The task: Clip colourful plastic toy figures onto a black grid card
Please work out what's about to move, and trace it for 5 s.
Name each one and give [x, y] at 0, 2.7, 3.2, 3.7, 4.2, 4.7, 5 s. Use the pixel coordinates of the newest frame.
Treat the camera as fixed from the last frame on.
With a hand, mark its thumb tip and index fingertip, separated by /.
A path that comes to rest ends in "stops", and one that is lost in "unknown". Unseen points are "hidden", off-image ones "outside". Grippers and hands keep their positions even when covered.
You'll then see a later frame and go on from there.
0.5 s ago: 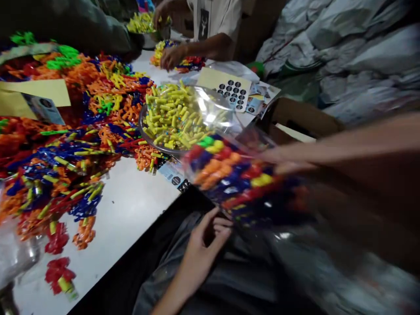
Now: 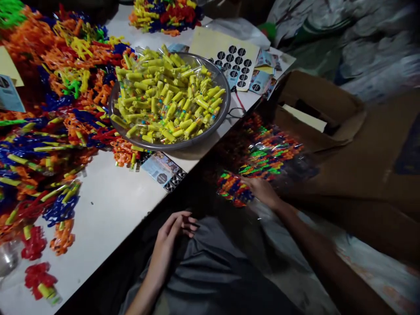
black grid card: [173, 180] [122, 204] [122, 219] [129, 207] stops
red toy figure with yellow tube: hidden [93, 181] [113, 170] [95, 196] [65, 219] [72, 227] [74, 227]
orange toy figure with yellow tube: [62, 236] [62, 236] [62, 236] [62, 238] [16, 283] [68, 244] [62, 268]
left hand: [185, 214]/[191, 214] [87, 256]/[75, 242] [109, 234]/[100, 218] [61, 248]/[55, 242] [11, 298]/outside [66, 261]/[61, 253] [59, 275]/[62, 266]

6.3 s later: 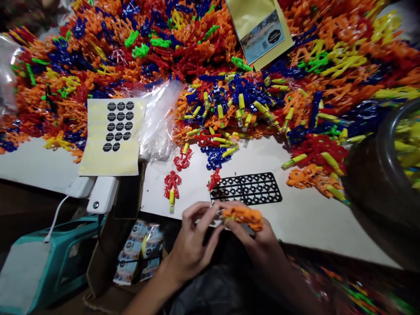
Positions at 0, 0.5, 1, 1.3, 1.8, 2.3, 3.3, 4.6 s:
black grid card: [246, 190] [246, 190] [247, 188] [249, 188] [254, 188] [253, 186] [235, 192] [263, 192]
orange toy figure with yellow tube: [241, 216] [235, 187] [219, 197] [218, 196] [213, 194] [214, 196] [211, 192] [212, 192]
red toy figure with yellow tube: [172, 187] [175, 187] [185, 210] [200, 220] [212, 222] [219, 211] [214, 208] [215, 208]
blue toy figure with yellow tube: [218, 157] [218, 157] [218, 157] [218, 157] [218, 157] [218, 157] [224, 158] [244, 180]
left hand: [210, 224]/[212, 203] [176, 199]/[166, 180] [198, 214]/[194, 202] [211, 219]/[206, 206] [213, 219]/[204, 206] [212, 215]/[201, 195] [212, 210]/[210, 199] [200, 201]/[208, 190]
right hand: [226, 219]/[216, 205] [218, 193]/[212, 180] [220, 204]/[209, 189] [224, 195]/[216, 175] [231, 190]/[223, 179] [233, 186]/[222, 177] [242, 167]/[233, 158] [227, 183]/[224, 172]

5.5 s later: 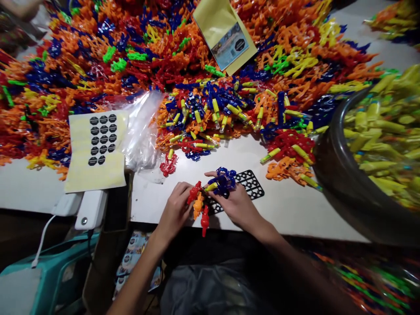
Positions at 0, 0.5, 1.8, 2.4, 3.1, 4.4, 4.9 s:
black grid card: [243, 186] [237, 187] [236, 186] [231, 190] [230, 187] [225, 181] [223, 180]
orange toy figure with yellow tube: [198, 205] [203, 207] [201, 207] [202, 207] [203, 207] [205, 209] [206, 211]
red toy figure with yellow tube: [205, 220] [210, 221] [208, 221] [210, 219] [215, 223] stops
blue toy figure with yellow tube: [222, 182] [218, 187] [205, 189] [205, 186] [205, 185] [202, 187] [202, 189]
left hand: [197, 197]/[202, 196] [198, 211]/[201, 201] [197, 208]/[202, 202] [197, 208]/[200, 209] [197, 209]/[202, 206] [189, 203]/[193, 190] [193, 201]/[200, 194]
right hand: [210, 190]/[201, 182] [215, 192]/[199, 184] [216, 200]/[203, 179] [217, 216]/[206, 198] [218, 218]/[208, 199] [220, 221]/[210, 197] [219, 222]/[205, 201]

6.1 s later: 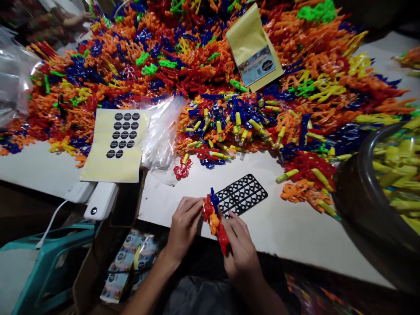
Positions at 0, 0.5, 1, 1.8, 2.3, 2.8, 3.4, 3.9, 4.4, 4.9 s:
black grid card: [238, 198] [230, 205] [243, 192] [241, 193] [252, 199] [244, 204] [232, 204] [229, 199] stops
red toy figure with yellow tube: [208, 207] [206, 205] [208, 205] hidden hidden hidden [191, 213] [192, 210] [192, 210] [189, 208]
orange toy figure with yellow tube: [214, 223] [213, 220] [216, 220] [214, 221] [212, 221] [205, 223] [197, 226] [198, 225] [199, 227] [195, 225]
red toy figure with yellow tube: [223, 238] [222, 238] [224, 236] hidden hidden hidden hidden [206, 243] [207, 247] [203, 244]
blue toy figure with yellow tube: [214, 199] [214, 200] [217, 197] [214, 199] [213, 200] [203, 199] [199, 202] [200, 202] [201, 205] [198, 203]
red toy figure with yellow tube: [210, 154] [212, 157] [241, 209] [227, 225] [231, 216] [222, 218] [211, 221] [207, 219] stops
red toy figure with yellow tube: [295, 171] [295, 171] [295, 171] [295, 171] [295, 171] [263, 180] [263, 196] [228, 231] [217, 237] [213, 235]
left hand: [203, 210]/[212, 201] [192, 209]/[203, 199] unknown
right hand: [229, 234]/[220, 211] [229, 160]/[221, 147] [223, 210]/[219, 195] [221, 214]/[212, 202] [269, 199]/[257, 176] [271, 194]/[275, 192] [249, 206]/[245, 202] [222, 230]/[211, 217] [218, 229]/[213, 203] [222, 234]/[218, 205]

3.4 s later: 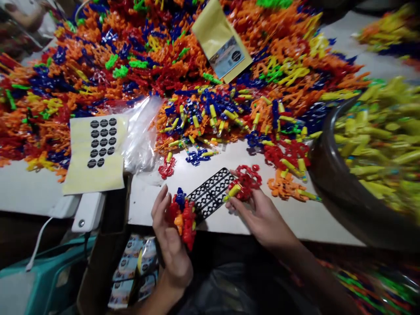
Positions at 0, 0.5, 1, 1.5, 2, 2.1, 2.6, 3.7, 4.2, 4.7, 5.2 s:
black grid card: [208, 196] [207, 192] [213, 193] [212, 194] [212, 196] [212, 196] [219, 200] [232, 194] [211, 209] [214, 205] [227, 197]
orange toy figure with yellow tube: [178, 222] [181, 221] [187, 223] [181, 221] [175, 221] [175, 221] hidden hidden hidden [183, 226] [187, 228]
red toy figure with yellow tube: hidden [189, 237] [195, 240] [191, 239] [183, 238] [183, 238] hidden hidden hidden [189, 244] [196, 246]
blue toy figure with yellow tube: [180, 199] [181, 199] [187, 202] [182, 200] [177, 198] [177, 198] [188, 202] hidden [188, 200] [188, 201] [190, 204]
red toy figure with yellow tube: [188, 215] [187, 214] [194, 216] [190, 216] [186, 213] [186, 213] hidden hidden hidden [192, 219] [198, 222]
red toy figure with yellow tube: [243, 183] [215, 222] [202, 230] [199, 228] [192, 229] [192, 229] [200, 231] hidden [200, 229] [198, 235] [204, 239]
orange toy figure with yellow tube: [289, 188] [289, 188] [289, 188] [289, 188] [289, 188] [291, 188] [285, 198] [198, 199] [194, 202] [194, 201] [197, 199]
blue toy figure with yellow tube: [198, 157] [198, 157] [198, 157] [198, 157] [198, 157] [198, 157] [198, 157] [198, 157] [198, 157] [210, 168] [217, 209]
left hand: [169, 228]/[167, 199] [166, 234]/[165, 207] [188, 235]/[190, 223] [183, 236]/[195, 228] [161, 234]/[164, 221] [153, 228]/[149, 206] [193, 209]/[197, 189] [192, 205]/[200, 185] [185, 206]/[190, 183] [170, 207]/[182, 188] [180, 202]/[191, 188]
right hand: [230, 194]/[227, 191] [209, 222]/[197, 211] [205, 222]/[196, 197] [209, 226]/[199, 199] [283, 207]/[275, 180] [309, 207]/[304, 178] [259, 202]/[257, 192] [202, 203]/[193, 196] [216, 183]/[193, 171] [227, 177]/[220, 173] [213, 211]/[202, 194]

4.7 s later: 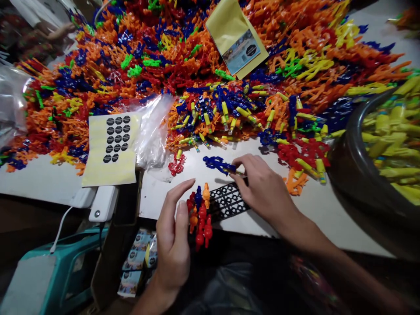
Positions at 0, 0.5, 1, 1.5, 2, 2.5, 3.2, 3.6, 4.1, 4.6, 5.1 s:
black grid card: [224, 202] [237, 195] [237, 195] [232, 198] [228, 199] [232, 198] [235, 196] [233, 194] [236, 197] [232, 206] [213, 204]
red toy figure with yellow tube: [208, 230] [213, 235] [213, 238] hidden hidden hidden hidden [212, 235] hidden hidden hidden
blue toy figure with yellow tube: [220, 165] [227, 207] [217, 212] [213, 207] [213, 202] [214, 202] [216, 206] [213, 207] hidden hidden hidden
orange toy figure with yellow tube: [296, 181] [296, 181] [296, 181] [292, 184] [261, 200] [299, 198] [228, 223] [217, 223] [221, 221] [211, 235] hidden
blue toy figure with yellow tube: [271, 138] [271, 138] [271, 138] [271, 138] [271, 138] [271, 138] [271, 138] [271, 138] [261, 145] [256, 155] [232, 188]
left hand: [182, 201]/[194, 183] [191, 197]/[202, 184] [186, 198]/[200, 186] [206, 207]/[212, 187] [209, 205]/[208, 183] [209, 204]/[209, 184] [211, 207]/[210, 185] [183, 211]/[193, 184] [221, 212]/[222, 183] [210, 219]/[208, 188] [199, 207]/[201, 179]
right hand: [238, 175]/[231, 171] [223, 208]/[212, 191] [218, 214]/[211, 187] [309, 189]/[288, 169] [281, 201]/[265, 181] [266, 207]/[267, 186] [223, 223]/[221, 197] [232, 217]/[219, 193] [274, 161]/[270, 146] [275, 164]/[267, 153] [220, 194]/[212, 184]

